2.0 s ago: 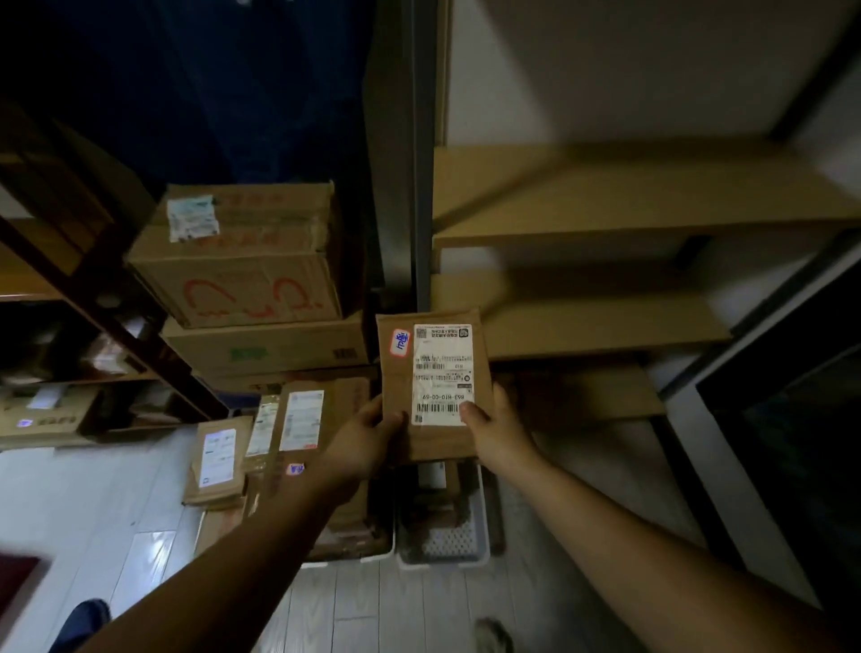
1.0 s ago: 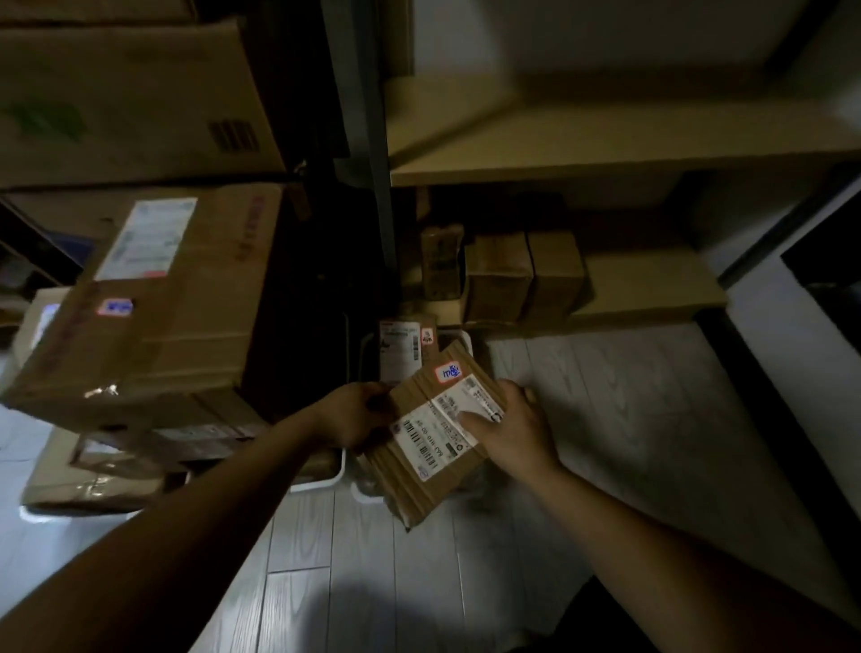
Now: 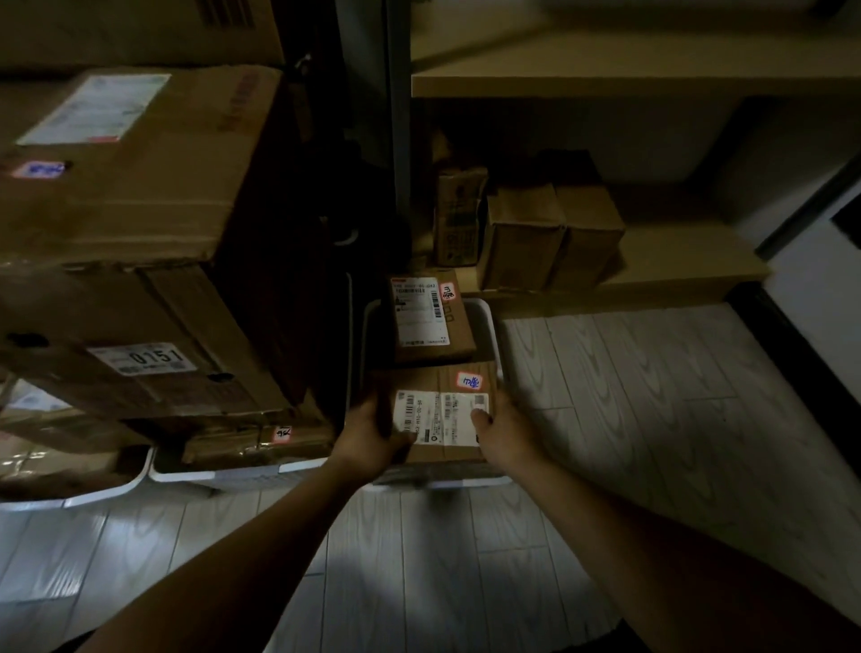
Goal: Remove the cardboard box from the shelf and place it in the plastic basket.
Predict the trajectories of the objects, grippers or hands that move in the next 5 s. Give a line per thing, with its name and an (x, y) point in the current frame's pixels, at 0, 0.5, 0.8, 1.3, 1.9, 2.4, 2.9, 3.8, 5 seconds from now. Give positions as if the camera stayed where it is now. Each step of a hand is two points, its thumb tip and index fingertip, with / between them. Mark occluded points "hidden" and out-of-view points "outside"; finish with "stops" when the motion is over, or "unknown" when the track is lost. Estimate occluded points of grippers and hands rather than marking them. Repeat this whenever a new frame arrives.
small flat cardboard box with white label: (436, 415) (430, 422) (433, 426) (435, 422) (431, 418) (427, 427) (429, 430) (429, 437) (422, 427)
left hand: (411, 434)/(409, 407) (404, 435)/(390, 405) (417, 439)/(392, 398) (411, 413)/(405, 400) (406, 415)/(400, 399) (412, 448)/(390, 398) (420, 435)/(392, 377) (422, 439)/(395, 377) unknown
right hand: (471, 407)/(479, 386) (467, 425)/(470, 405) (472, 429)/(477, 411) (474, 402)/(478, 369) (468, 407)/(470, 384) (460, 431)/(469, 376) (454, 426)/(472, 371) (440, 437)/(458, 385) unknown

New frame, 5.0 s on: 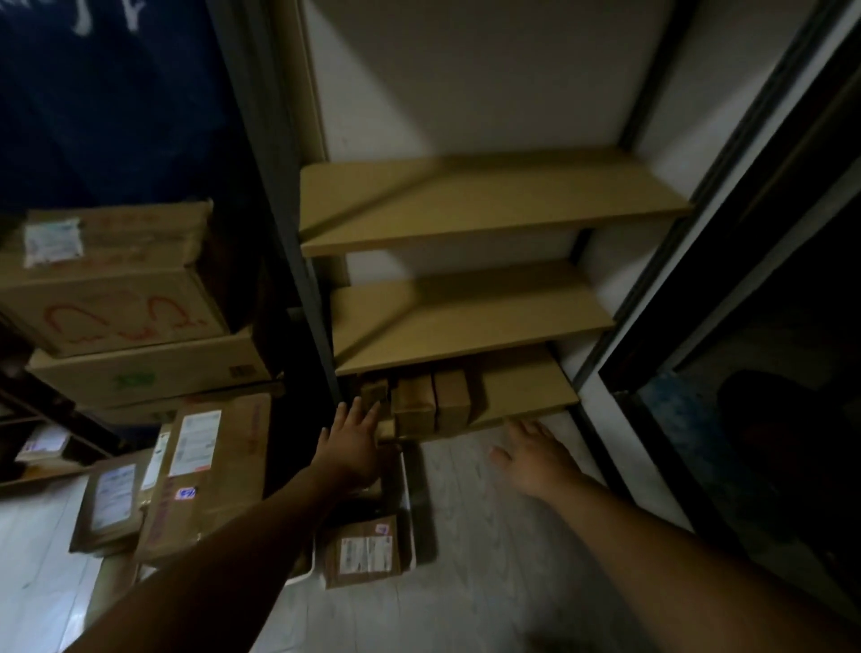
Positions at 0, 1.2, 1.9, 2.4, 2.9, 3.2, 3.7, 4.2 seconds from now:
long taped cardboard box with red and blue sticker: (452, 397) (452, 397) (455, 387) (457, 386) (472, 400) (491, 411) (538, 438) (596, 385)
left hand: (400, 440)/(376, 393) (463, 403)/(443, 379) (459, 405)/(454, 389) (462, 404)/(448, 391) (477, 406)/(462, 406) (494, 414)/(487, 416) (552, 438)/(530, 446) (655, 433)/(574, 411)
right hand: (489, 442)/(504, 410) (481, 386)/(486, 371) (461, 402)/(466, 381) (469, 402)/(471, 387) (479, 409)/(487, 398) (494, 414)/(502, 406) (550, 440)/(553, 430) (626, 422)/(622, 384)

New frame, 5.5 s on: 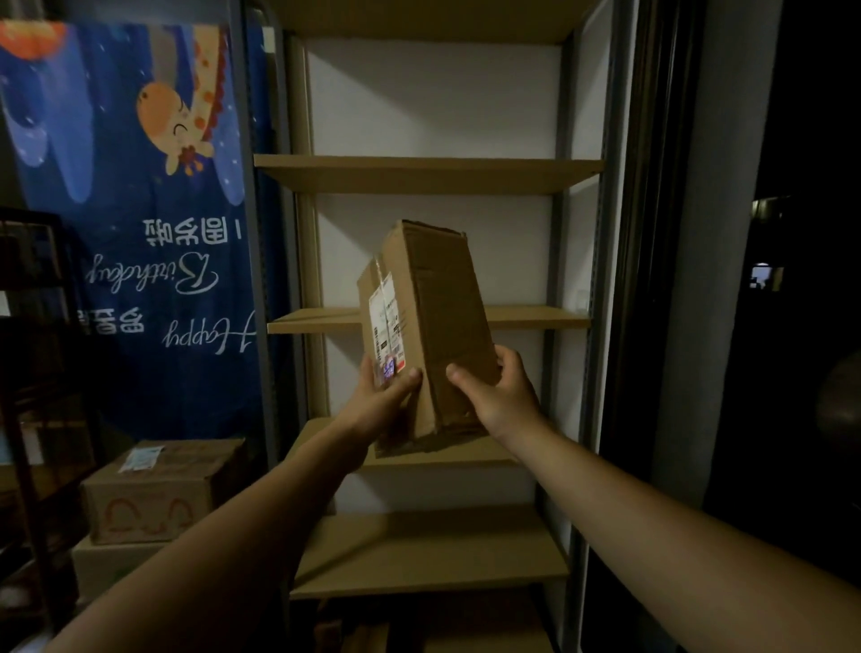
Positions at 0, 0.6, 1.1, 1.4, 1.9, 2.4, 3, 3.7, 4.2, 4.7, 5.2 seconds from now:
long taped cardboard box with red and blue sticker: (425, 337) (422, 333) (419, 318) (426, 326) (434, 305) (417, 415) (228, 482) (99, 471) (96, 465) (98, 559) (133, 640)
left hand: (421, 370)/(397, 345) (400, 372)/(351, 337) (382, 349)/(371, 325) (371, 358)/(370, 323) (363, 355)/(371, 314) (382, 481)/(371, 431) (126, 561)/(162, 517) (9, 503)/(34, 492) (28, 485)/(41, 469) (38, 566)/(57, 550) outside/(99, 633)
right hand: (447, 365)/(480, 341) (439, 369)/(465, 330) (460, 342)/(470, 314) (464, 337)/(469, 307) (489, 342)/(490, 293) (452, 436)/(459, 400) (274, 503)/(282, 479) (139, 473)/(152, 471) (127, 460)/(135, 465) (117, 551)/(145, 544) (139, 641)/(179, 624)

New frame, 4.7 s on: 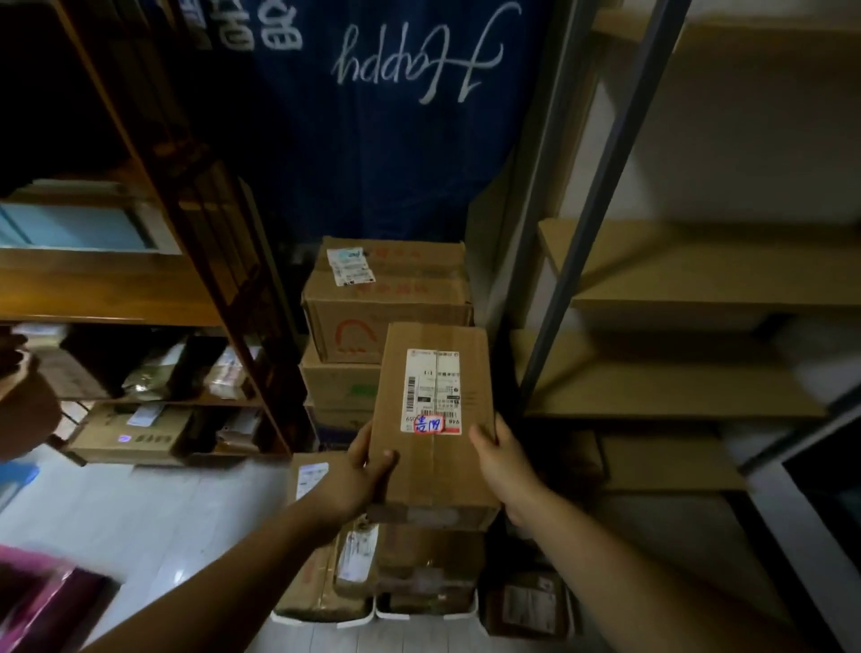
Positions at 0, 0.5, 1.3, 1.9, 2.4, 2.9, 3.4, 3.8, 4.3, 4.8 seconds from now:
long taped cardboard box with red and blue sticker: (433, 420) (438, 473) (431, 456) (426, 450) stops
left hand: (400, 444)/(386, 411) (414, 498)/(411, 470) (424, 463)/(416, 434) (431, 437)/(414, 398) (552, 426)/(529, 377) (756, 450)/(704, 397) (675, 436)/(633, 410) (620, 452)/(589, 433) (583, 466)/(559, 452) (577, 465)/(570, 463)
right hand: (471, 418)/(480, 402) (459, 480)/(478, 459) (435, 457)/(441, 431) (490, 423)/(500, 400) (646, 456)/(653, 431) (846, 481)/(828, 441) (775, 452)/(765, 432) (670, 447)/(667, 433) (602, 467)/(606, 452) (594, 466)/(590, 460)

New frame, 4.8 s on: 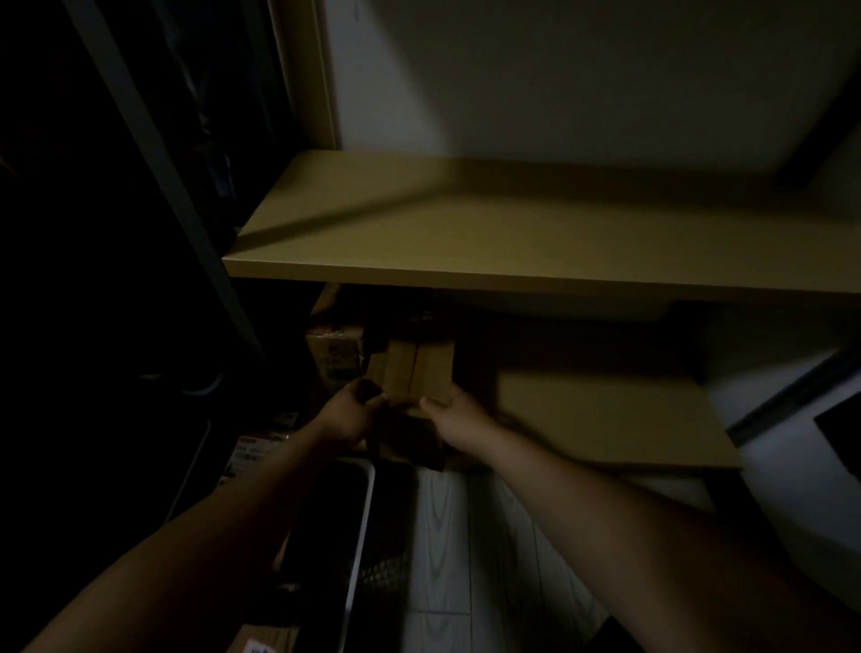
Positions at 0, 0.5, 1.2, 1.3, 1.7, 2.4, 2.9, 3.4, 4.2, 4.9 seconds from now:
worn cardboard box with handwriting and white-blue label: (410, 393) (430, 416) (412, 412) (396, 311) hidden hidden hidden hidden hidden hidden
left hand: (386, 397)/(382, 396) (417, 431)/(401, 406) (250, 387)/(266, 307) unknown
right hand: (420, 400)/(426, 392) (450, 426)/(461, 408) (523, 408)/(520, 350) unknown

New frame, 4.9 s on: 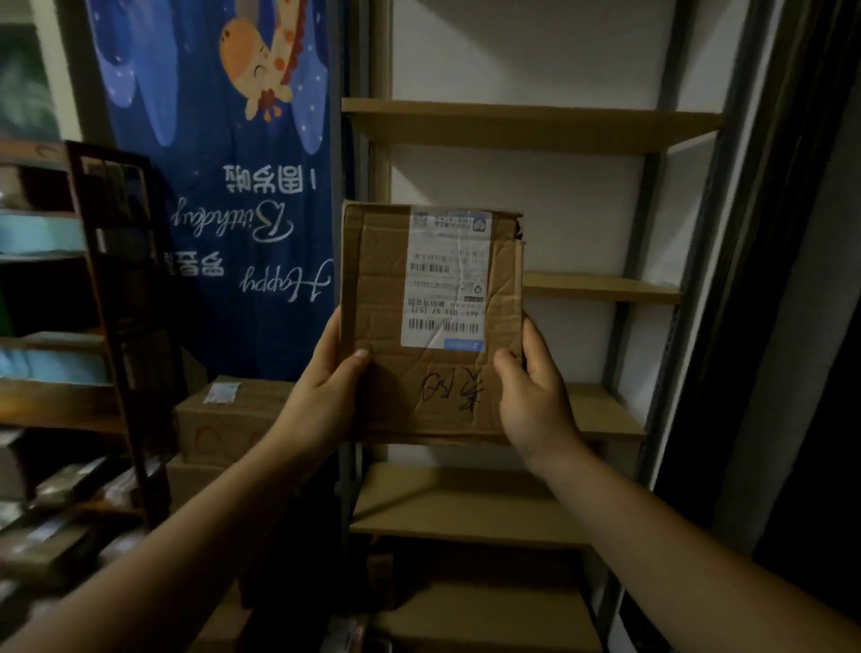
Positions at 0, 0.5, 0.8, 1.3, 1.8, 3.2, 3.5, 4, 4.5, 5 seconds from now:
worn cardboard box with handwriting and white-blue label: (432, 323) (238, 394) (167, 404) (105, 411) (90, 403) (111, 538) (123, 574) (135, 580) (141, 580) (142, 580)
left hand: (366, 344)/(368, 295) (168, 414)/(173, 361) (81, 430)/(96, 380) (30, 425)/(48, 389) (40, 407)/(47, 385) (83, 554)/(94, 520) (101, 585)/(110, 556) (120, 586)/(127, 551) (133, 579)/(147, 553) (138, 577)/(153, 555)
right hand: (499, 350)/(488, 312) (305, 403)/(325, 375) (238, 418)/(253, 390) (165, 420)/(172, 399) (128, 406)/(155, 379) (115, 549)/(141, 530) (126, 581)/(152, 559) (140, 578)/(165, 561) stops

